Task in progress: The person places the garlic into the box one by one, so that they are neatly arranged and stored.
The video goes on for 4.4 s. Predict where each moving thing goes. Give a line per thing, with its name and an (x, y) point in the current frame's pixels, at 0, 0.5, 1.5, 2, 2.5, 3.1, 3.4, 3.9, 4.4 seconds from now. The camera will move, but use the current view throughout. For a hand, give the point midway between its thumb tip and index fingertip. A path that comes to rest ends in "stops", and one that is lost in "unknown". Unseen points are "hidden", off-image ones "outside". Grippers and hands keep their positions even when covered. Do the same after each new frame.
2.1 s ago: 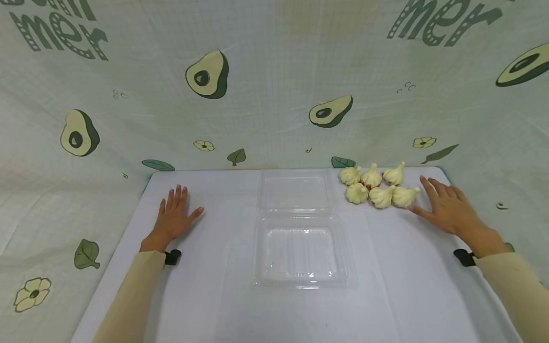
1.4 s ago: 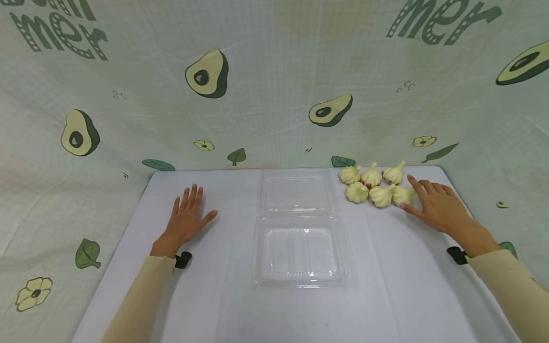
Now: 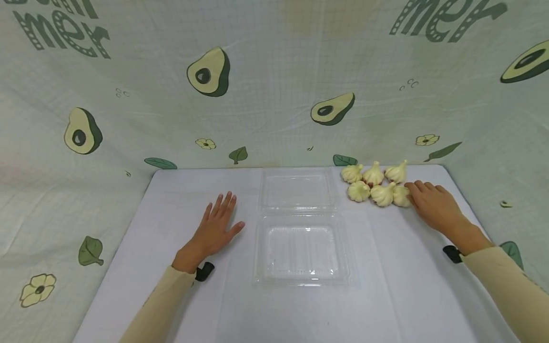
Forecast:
white garlic bulb: (401, 195) (402, 195) (402, 197) (401, 199) (407, 196) (390, 197) (368, 203) (333, 217) (308, 224)
right hand: (415, 194) (415, 198) (412, 201) (412, 203) (420, 199) (399, 201) (378, 207) (340, 221) (313, 229)

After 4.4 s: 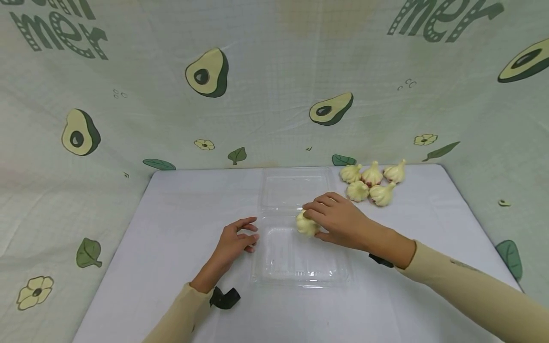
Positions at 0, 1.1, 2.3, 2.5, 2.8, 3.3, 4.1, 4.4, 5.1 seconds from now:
white garlic bulb: (307, 224) (284, 236) (276, 239) stops
right hand: (313, 229) (287, 239) (278, 240) (278, 240) (278, 238) (281, 235) (323, 218) (347, 209) (389, 194)

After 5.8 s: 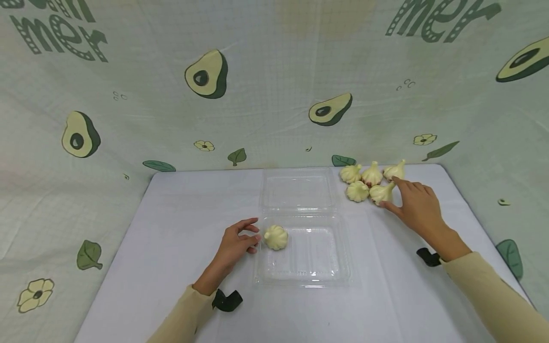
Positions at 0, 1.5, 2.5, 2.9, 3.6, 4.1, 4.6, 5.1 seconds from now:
white garlic bulb: (381, 194) (379, 196) (381, 197) (387, 198) (347, 212) (316, 228) (304, 235) (300, 240)
right hand: (394, 194) (391, 199) (393, 201) (398, 203) (354, 217) (321, 234) (308, 241) (305, 243)

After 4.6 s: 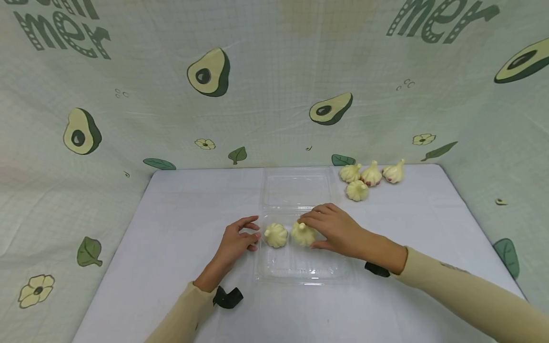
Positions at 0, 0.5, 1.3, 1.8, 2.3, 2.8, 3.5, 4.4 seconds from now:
right hand: (308, 239) (305, 241) (304, 239) (307, 237) (327, 222) (366, 199) (367, 194) (363, 196)

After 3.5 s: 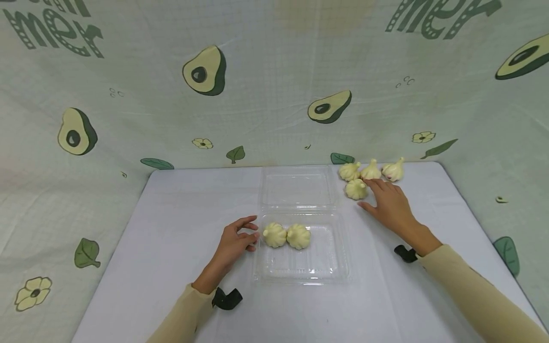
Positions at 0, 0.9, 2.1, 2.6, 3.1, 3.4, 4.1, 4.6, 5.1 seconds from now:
white garlic bulb: (356, 190) (354, 191) (352, 195) (354, 195) (354, 194) (347, 199) (332, 214) (328, 222) (323, 233)
right hand: (366, 193) (362, 194) (358, 196) (361, 196) (360, 196) (353, 200) (337, 217) (332, 226) (327, 237)

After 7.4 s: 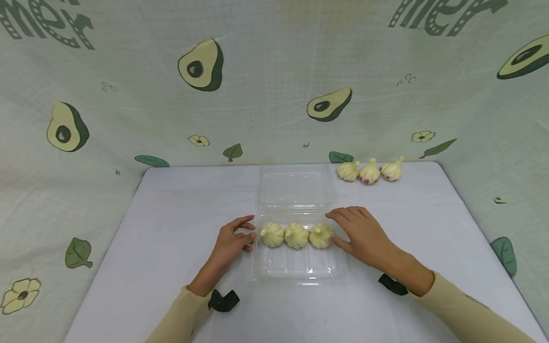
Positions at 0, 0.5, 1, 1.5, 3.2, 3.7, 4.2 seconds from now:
white garlic bulb: (391, 171) (391, 171) (391, 171) (391, 171) (391, 169) (396, 173) (402, 179)
right hand: (332, 230) (362, 204) (394, 187) (403, 181) (400, 167) (405, 173) (410, 180)

